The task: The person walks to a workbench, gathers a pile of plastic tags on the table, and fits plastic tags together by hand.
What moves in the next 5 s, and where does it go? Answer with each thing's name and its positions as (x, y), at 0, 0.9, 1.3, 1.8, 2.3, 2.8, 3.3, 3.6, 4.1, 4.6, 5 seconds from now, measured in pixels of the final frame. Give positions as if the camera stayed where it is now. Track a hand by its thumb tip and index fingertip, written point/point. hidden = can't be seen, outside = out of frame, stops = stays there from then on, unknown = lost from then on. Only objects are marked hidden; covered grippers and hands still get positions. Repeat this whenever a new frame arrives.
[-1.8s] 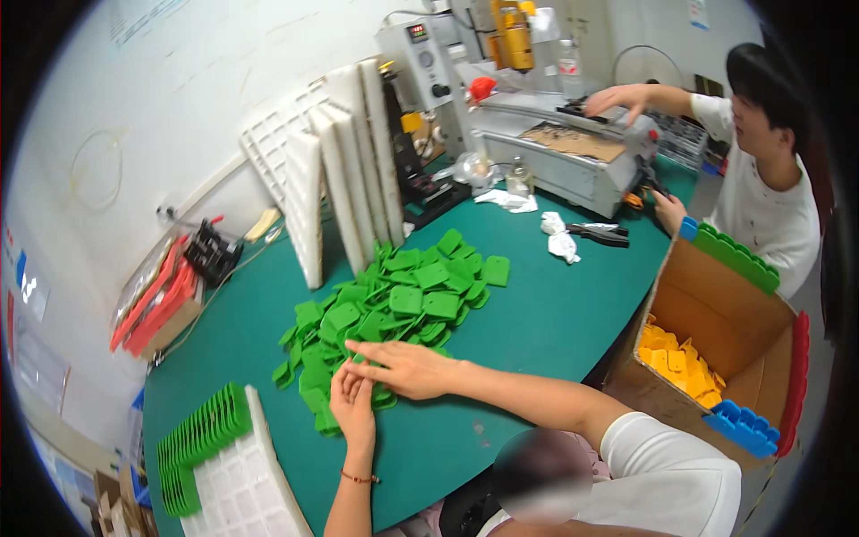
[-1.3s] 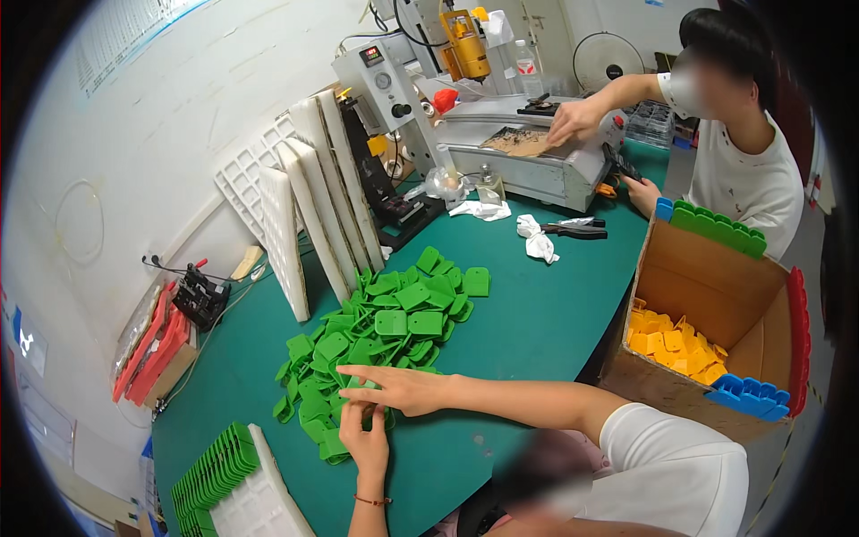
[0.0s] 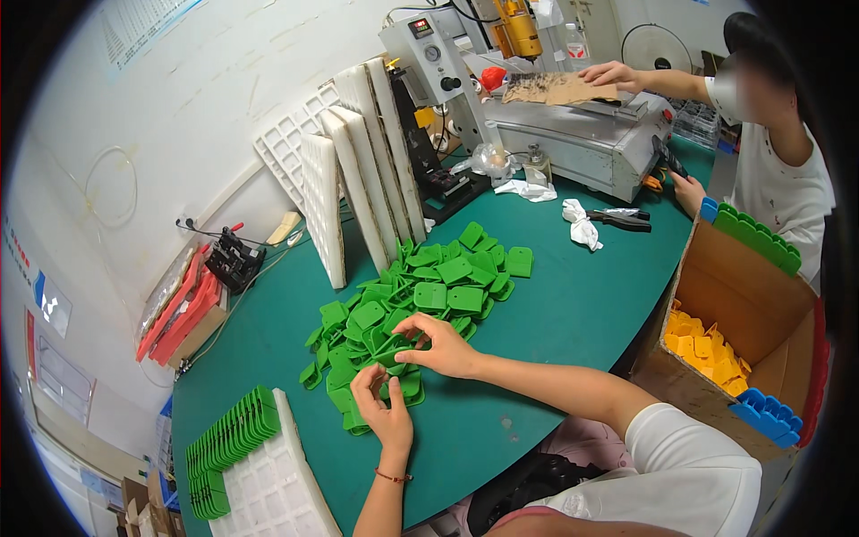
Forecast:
left hand: (393, 380)/(379, 367) (441, 395)/(435, 376) (440, 396)/(437, 379) stops
right hand: (398, 360)/(396, 335) (418, 405)/(401, 393) (419, 404)/(401, 393) (421, 405)/(402, 395) (422, 404)/(402, 394) (420, 405)/(399, 393) (421, 403)/(404, 394) stops

